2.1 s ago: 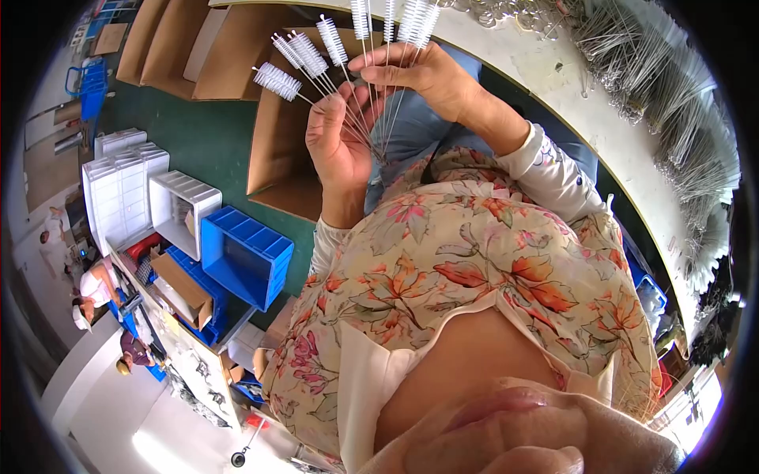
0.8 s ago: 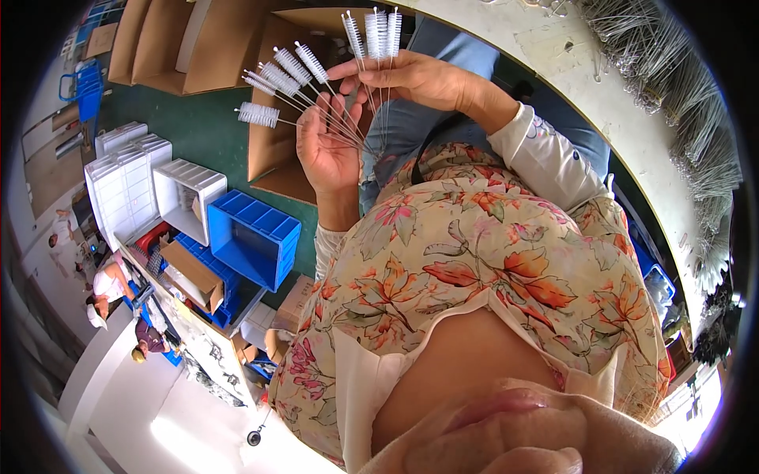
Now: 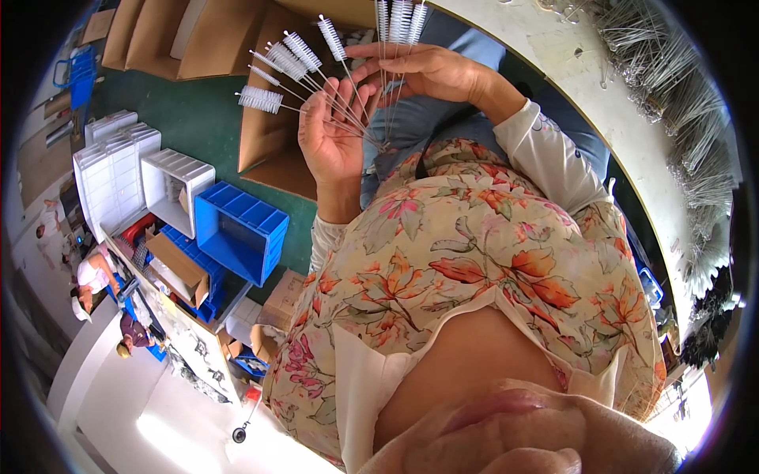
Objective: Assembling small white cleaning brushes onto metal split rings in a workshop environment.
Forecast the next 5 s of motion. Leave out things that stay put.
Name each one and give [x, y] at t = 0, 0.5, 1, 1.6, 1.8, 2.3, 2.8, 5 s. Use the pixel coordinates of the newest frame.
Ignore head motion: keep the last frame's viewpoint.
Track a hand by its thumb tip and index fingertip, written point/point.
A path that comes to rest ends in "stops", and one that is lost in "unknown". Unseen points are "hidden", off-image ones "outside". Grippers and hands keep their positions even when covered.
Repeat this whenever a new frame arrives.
white cleaning brush set on a ring: [340, 73] [334, 76] [374, 191] [312, 102] [294, 98] [347, 103] [305, 106] [338, 73]
left hand: [311, 102]/[324, 93] [308, 102]/[318, 95] [302, 104]/[329, 93] [280, 131]/[284, 143] [285, 113]/[291, 111] [274, 78]/[274, 60] [270, 82]/[268, 61] [303, 73]/[291, 64]
right hand: [383, 57]/[351, 55] [392, 80]/[364, 58] [347, 161]/[337, 151] [300, 91]/[278, 81] [306, 103]/[291, 88] [302, 88]/[299, 70] [312, 91]/[298, 77] [328, 23]/[331, 22]

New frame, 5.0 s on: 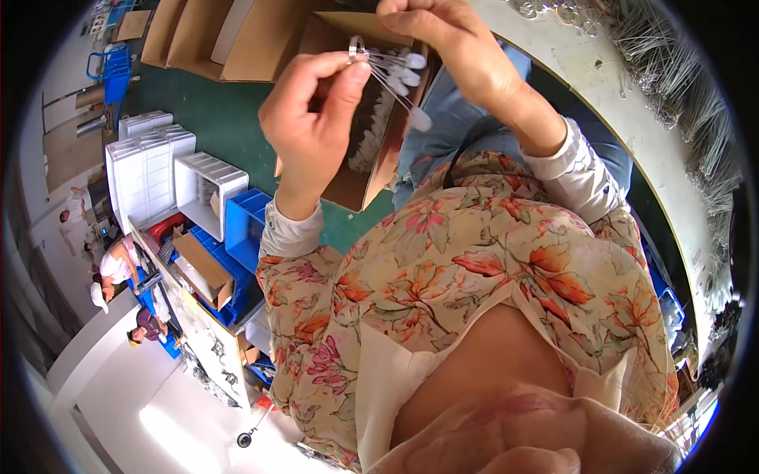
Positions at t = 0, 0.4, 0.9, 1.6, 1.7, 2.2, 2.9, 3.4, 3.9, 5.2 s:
white cleaning brush set on a ring: [391, 73] [335, 63] [534, 66] [667, 52] [691, 199] [527, 10] [397, 66] hidden hidden hidden
left hand: [360, 71]/[350, 62] [307, 60]/[312, 70] [344, 78]/[362, 67] [600, 152]/[589, 136] [634, 114]/[625, 92] [516, 44]/[547, 78] [367, 69]/[381, 66] outside unknown
right hand: [384, 28]/[386, 28] [341, 75]/[335, 49] [386, 109]/[376, 87] [677, 79]/[679, 80] unknown

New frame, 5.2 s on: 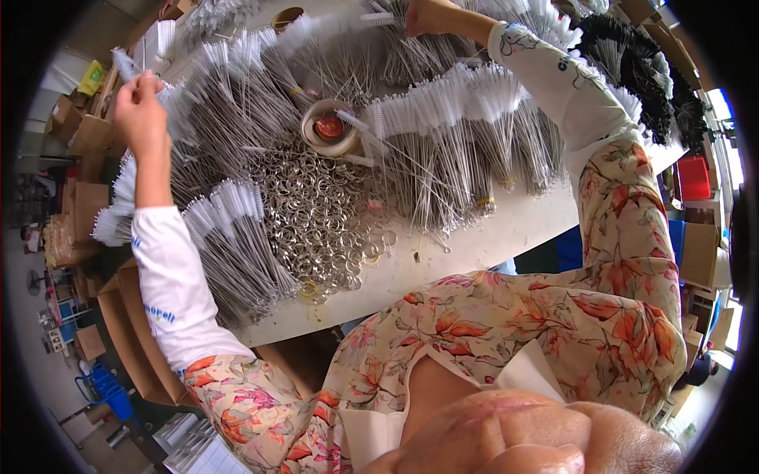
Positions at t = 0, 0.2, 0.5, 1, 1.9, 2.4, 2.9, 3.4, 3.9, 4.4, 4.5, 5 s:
bunch of white wire cleaning brushes: [128, 71] [126, 87] [135, 194] [158, 289] [412, 270] [547, 182] [486, 251] [495, 302] [522, 233] [395, 255] [482, 250] [400, 289]
metal split ring: hidden hidden hidden hidden hidden hidden hidden hidden [388, 226] [388, 256] [386, 253] [389, 274]
left hand: [146, 72]/[150, 74] [141, 100]/[148, 93] [137, 219]/[148, 206] [168, 306]/[182, 292] [409, 248]/[409, 244] [423, 282]/[422, 270] [422, 293]/[417, 288] [443, 309]/[435, 299] [390, 237]/[388, 232] [378, 251]/[379, 243] [379, 261]/[383, 251] [382, 290]/[383, 273]
right hand: [411, 36]/[419, 29] [407, 23]/[415, 19] outside [525, 13]/[531, 1] [406, 191]/[386, 203] [491, 234]/[489, 234] [415, 264]/[414, 260] [444, 307]/[448, 317] [455, 240]/[453, 236] [403, 276]/[403, 276] [404, 287]/[402, 284] [408, 312]/[404, 306]

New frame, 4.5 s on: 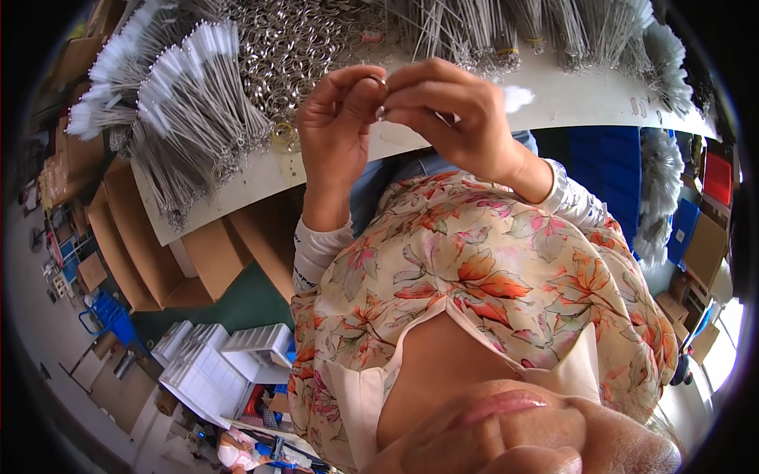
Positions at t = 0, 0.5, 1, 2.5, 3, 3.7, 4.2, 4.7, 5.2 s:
bunch of white wire cleaning brushes: [508, 101] [393, 137] [512, 81] [475, 101] stops
metal split ring: [377, 85] [377, 107] [377, 130] [367, 127] stops
bunch of white wire cleaning brushes: hidden hidden hidden hidden hidden hidden hidden [128, 165] [113, 173]
left hand: [362, 81]/[370, 71] [361, 114]/[365, 91] [357, 132]/[364, 111] [208, 85]/[200, 95] [211, 83]/[208, 86] [164, 160]/[158, 162] [164, 160]/[166, 163] [147, 179]/[148, 167] [127, 179]/[141, 164]
right hand: [394, 112]/[392, 106] [396, 145]/[392, 138] [411, 150]/[394, 146] [389, 93]/[386, 87] outside unknown

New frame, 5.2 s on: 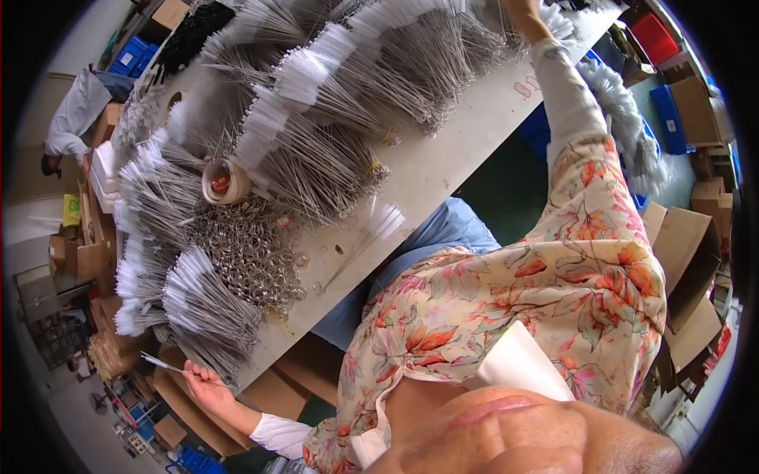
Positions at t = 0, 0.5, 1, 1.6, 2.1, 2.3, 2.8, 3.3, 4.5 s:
bunch of white wire cleaning brushes: [366, 242] [366, 242] [366, 242] [366, 242] [366, 242] [357, 260] [291, 324] [259, 345] [254, 335]
metal split ring: [318, 288] hidden hidden hidden [321, 277] [304, 291] [293, 301] [267, 306] [234, 284]
bunch of white wire cleaning brushes: [168, 366] [236, 236] [355, 229] [399, 293] [438, 207] [389, 230] [317, 300] hidden hidden
left hand: [180, 369]/[186, 356] [271, 233]/[266, 220] [311, 272]/[235, 276] [361, 310]/[345, 303] [323, 287]/[315, 286] [303, 297]/[300, 295] [289, 313]/[278, 301] [262, 316]/[241, 309] [214, 305]/[224, 293]
right hand: outside [266, 267]/[246, 252] [305, 204]/[300, 216] [353, 301]/[366, 305] [384, 240]/[378, 239] [338, 289]/[333, 286] [318, 298]/[318, 297] [266, 313]/[267, 310] [250, 298]/[252, 296]

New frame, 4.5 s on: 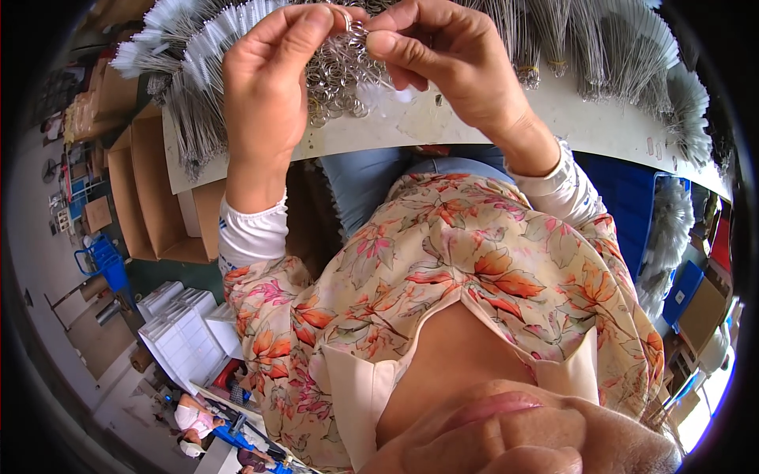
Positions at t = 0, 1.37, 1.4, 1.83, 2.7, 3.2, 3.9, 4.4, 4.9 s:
bunch of white wire cleaning brushes: [370, 69] [378, 102] [377, 100] [339, 148] [329, 143] [323, 137] [303, 113] [198, 215] [220, 208]
metal split ring: [350, 24] hidden hidden hidden hidden hidden hidden [309, 176] [337, 187]
left hand: [314, 18]/[339, 17] [331, 135]/[319, 125] [333, 136]/[320, 128] [309, 146]/[319, 142] [311, 132]/[312, 120] [324, 117]/[328, 108] [312, 125]/[309, 112] [248, 150]/[251, 127] [262, 147]/[274, 149]
right hand: [374, 42]/[371, 45] outside/[334, 2] outside/[333, 2] [307, 1]/[319, 46] [289, 12]/[331, 51] [293, 26]/[330, 47] [291, 36]/[311, 37] [361, 204]/[347, 204] [361, 181]/[349, 175]

